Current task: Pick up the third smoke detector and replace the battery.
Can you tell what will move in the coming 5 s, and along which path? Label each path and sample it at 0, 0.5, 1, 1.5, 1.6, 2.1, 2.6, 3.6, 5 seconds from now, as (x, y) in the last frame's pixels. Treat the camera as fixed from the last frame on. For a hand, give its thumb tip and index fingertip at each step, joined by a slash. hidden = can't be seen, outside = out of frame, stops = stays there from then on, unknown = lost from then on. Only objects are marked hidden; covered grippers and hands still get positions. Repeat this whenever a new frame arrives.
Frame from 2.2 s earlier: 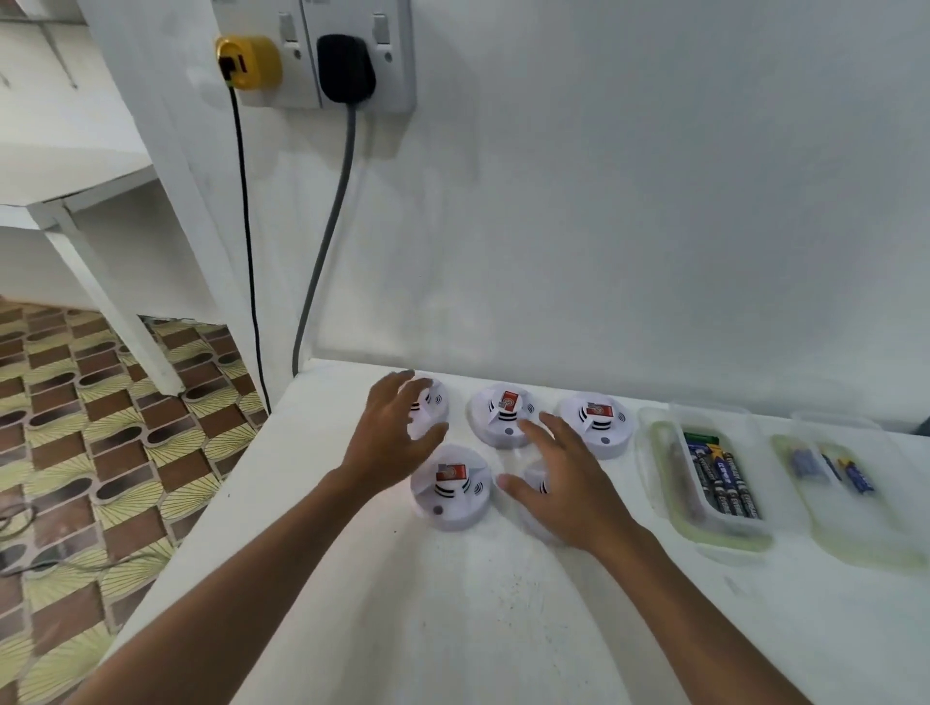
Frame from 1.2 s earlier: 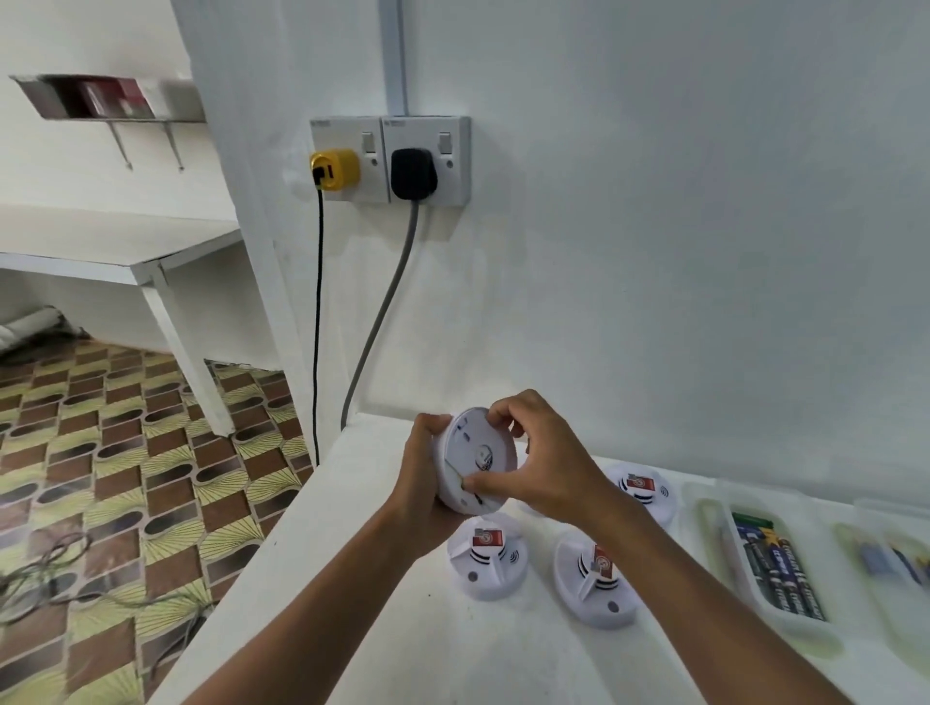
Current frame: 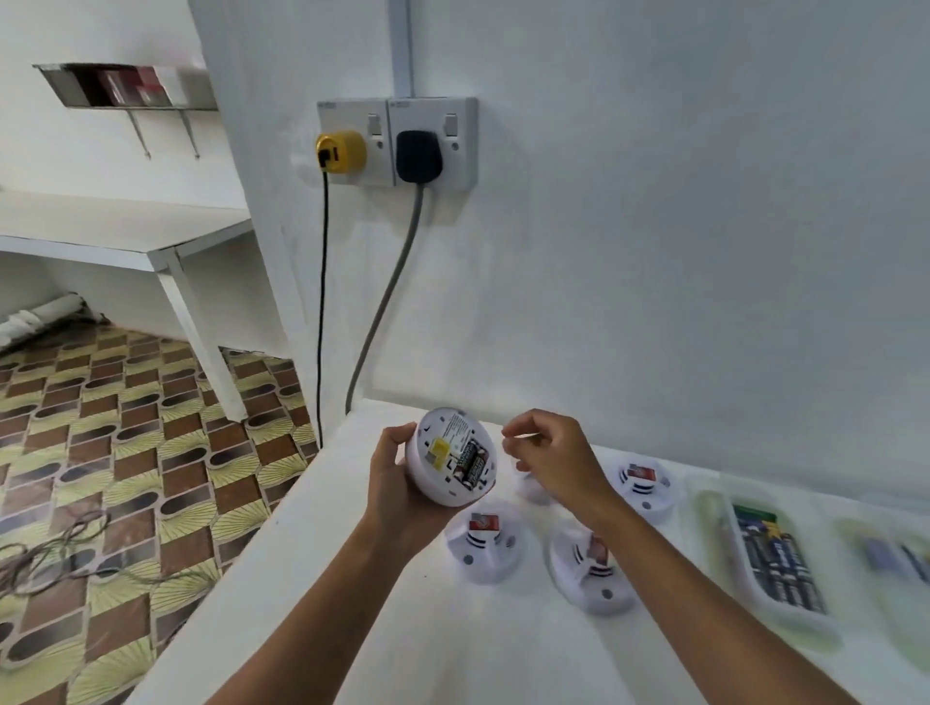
white round smoke detector: (450, 456) (843, 517) outside outside outside (915, 516) (914, 509) (894, 521) (726, 486)
dark cylindrical battery: (475, 468) (881, 538) outside outside outside outside stops
dark cylindrical battery: (465, 461) (865, 527) hidden hidden hidden outside outside (920, 603) hidden
left hand: (424, 426)/(469, 424) (806, 463)/(861, 480) outside outside/(917, 470) outside/(902, 471) (899, 470)/(910, 478) (899, 460)/outside (876, 471)/(903, 491) (697, 443)/(739, 449)
right hand: (506, 441)/(504, 439) (881, 533)/(878, 521) outside outside outside outside outside (926, 576)/(929, 587) (785, 505)/(801, 463)

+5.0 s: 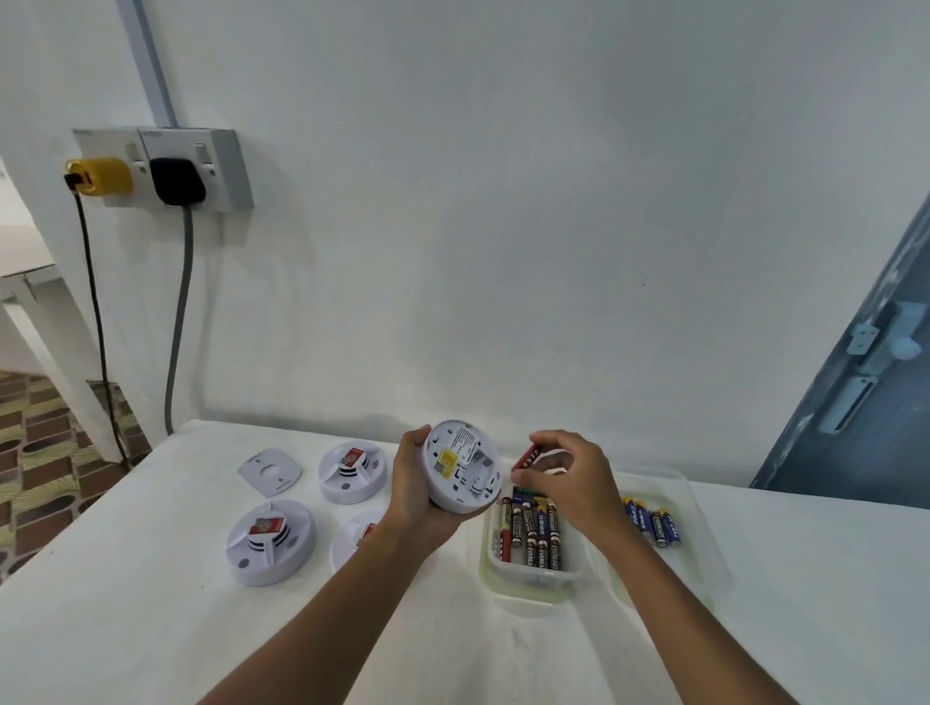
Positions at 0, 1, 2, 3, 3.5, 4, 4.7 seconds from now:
white round smoke detector: (461, 465) (458, 469) (444, 461) (439, 472) (444, 472) (445, 462) (444, 458)
red cylindrical battery: (529, 458) (475, 473) (465, 470) (457, 483) (463, 483) (468, 459) (460, 456)
red cylindrical battery: hidden hidden hidden hidden (511, 500) (470, 472) (469, 462)
left hand: (437, 430)/(473, 432) (435, 431)/(473, 441) (404, 428)/(453, 425) (413, 438)/(448, 438) (418, 438)/(453, 438) (421, 426)/(460, 432) (417, 422)/(458, 430)
right hand: (510, 477)/(530, 440) (506, 509)/(462, 450) (487, 467)/(478, 446) (505, 533)/(508, 524) (507, 521)/(508, 506) (469, 478)/(477, 469) (451, 474)/(465, 485)

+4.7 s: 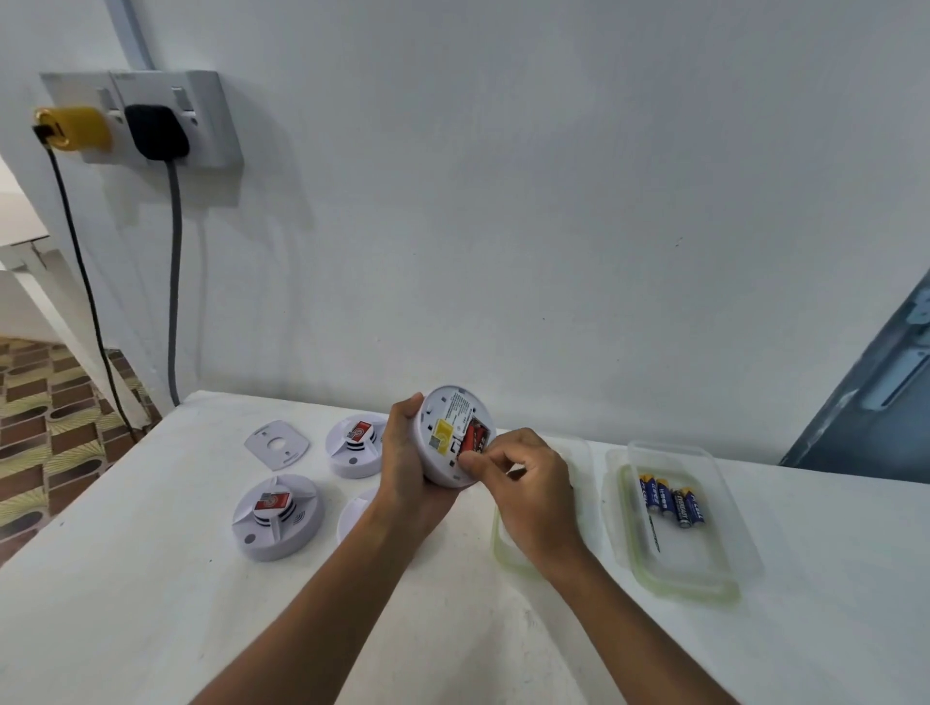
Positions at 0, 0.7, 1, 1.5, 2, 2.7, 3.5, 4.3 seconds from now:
white round smoke detector: (453, 436) (463, 454) (473, 445) (464, 444) (470, 447) (464, 438) (378, 484) (107, 506)
red cylindrical battery: (471, 435) (487, 438) (495, 440) (479, 453) (473, 464) (463, 454) (386, 495) (122, 507)
red cylindrical battery: (480, 442) (481, 476) (500, 456) (492, 468) (483, 480) (478, 473) (394, 518) (131, 512)
left hand: (424, 398)/(468, 407) (435, 412)/(489, 422) (440, 398)/(501, 410) (434, 398)/(490, 412) (442, 390)/(495, 412) (436, 376)/(495, 400) (347, 431)/(406, 443) (62, 488)/(157, 473)
right hand: (461, 454)/(476, 465) (447, 468)/(469, 450) (458, 443)/(497, 391) (472, 461)/(478, 433) (481, 439)/(490, 407) (479, 430)/(485, 402) (401, 494)/(396, 448) (258, 464)/(285, 425)

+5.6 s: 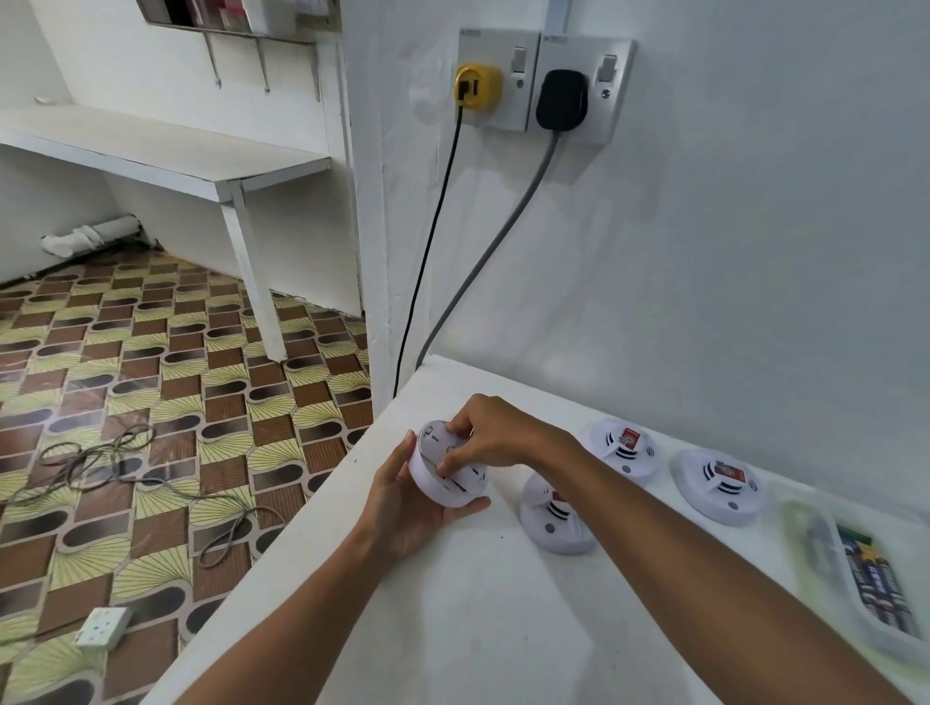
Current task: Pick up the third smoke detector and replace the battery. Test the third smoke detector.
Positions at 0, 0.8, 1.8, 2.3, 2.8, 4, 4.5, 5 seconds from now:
white round smoke detector: (446, 464) (452, 476) (496, 590) stops
white plastic mounting plate: (452, 455) (463, 471) hidden hidden hidden hidden hidden hidden
left hand: (432, 438)/(472, 434) (452, 432)/(470, 443) (459, 585)/(461, 543) (463, 585)/(465, 542) (467, 580)/(465, 543) stops
right hand: (435, 468)/(457, 461) (453, 469)/(460, 432) (505, 618)/(501, 543) (484, 644)/(498, 542) stops

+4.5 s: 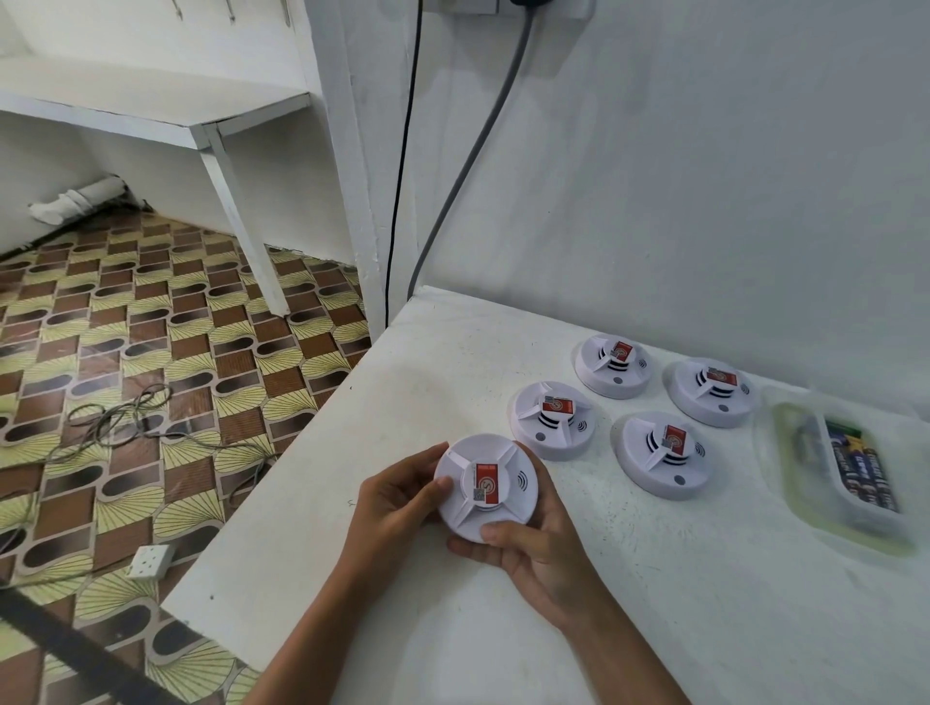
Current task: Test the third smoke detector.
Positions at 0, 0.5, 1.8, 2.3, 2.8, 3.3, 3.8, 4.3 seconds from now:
right hand: (478, 533)/(489, 448) (476, 535)/(487, 449) (541, 467)/(476, 446) (534, 464)/(473, 450) stops

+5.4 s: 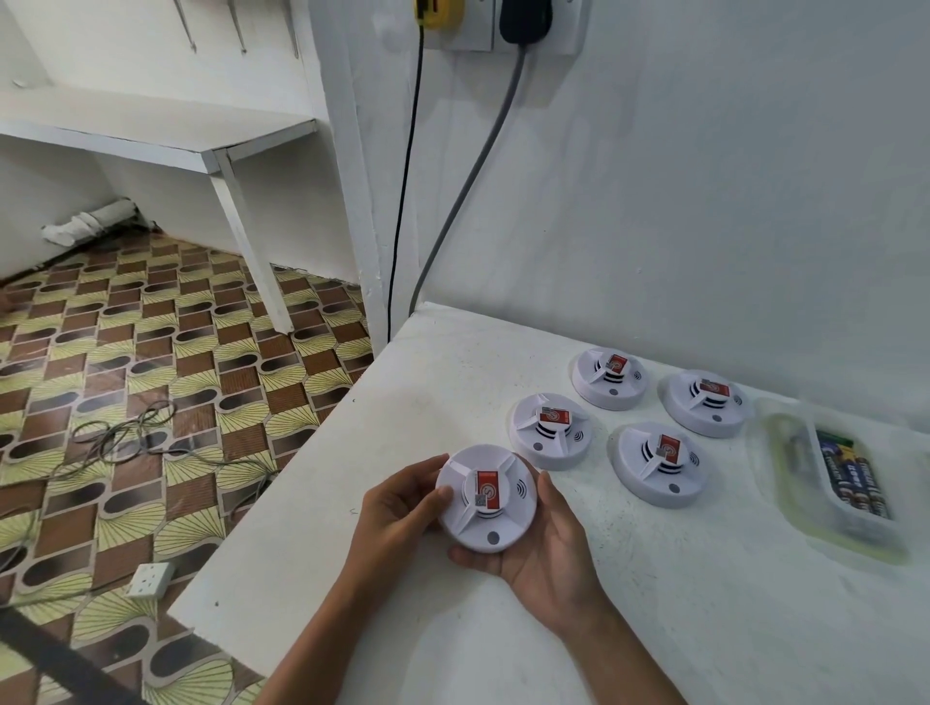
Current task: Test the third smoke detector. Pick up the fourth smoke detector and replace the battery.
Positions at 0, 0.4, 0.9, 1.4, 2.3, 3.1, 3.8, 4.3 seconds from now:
white round smoke detector: (485, 497) (504, 418) (538, 324) (530, 337) (522, 334) stops
white round smoke detector: (609, 376) (609, 376) (609, 376) (609, 376) (645, 344) (573, 352) (573, 371) (590, 398)
left hand: (449, 491)/(454, 460) (525, 495)/(517, 389) (534, 371)/(531, 318) (522, 384)/(521, 339) (658, 369)/(660, 315) (556, 321)/(580, 301) (547, 321)/(609, 338) (583, 335)/(579, 318)
right hand: (528, 470)/(471, 462) (544, 408)/(499, 392) (600, 326)/(605, 312) (609, 350)/(617, 324) (683, 372)/(697, 334) (550, 375)/(593, 316) (562, 374)/(595, 341) (630, 355)/(563, 350)

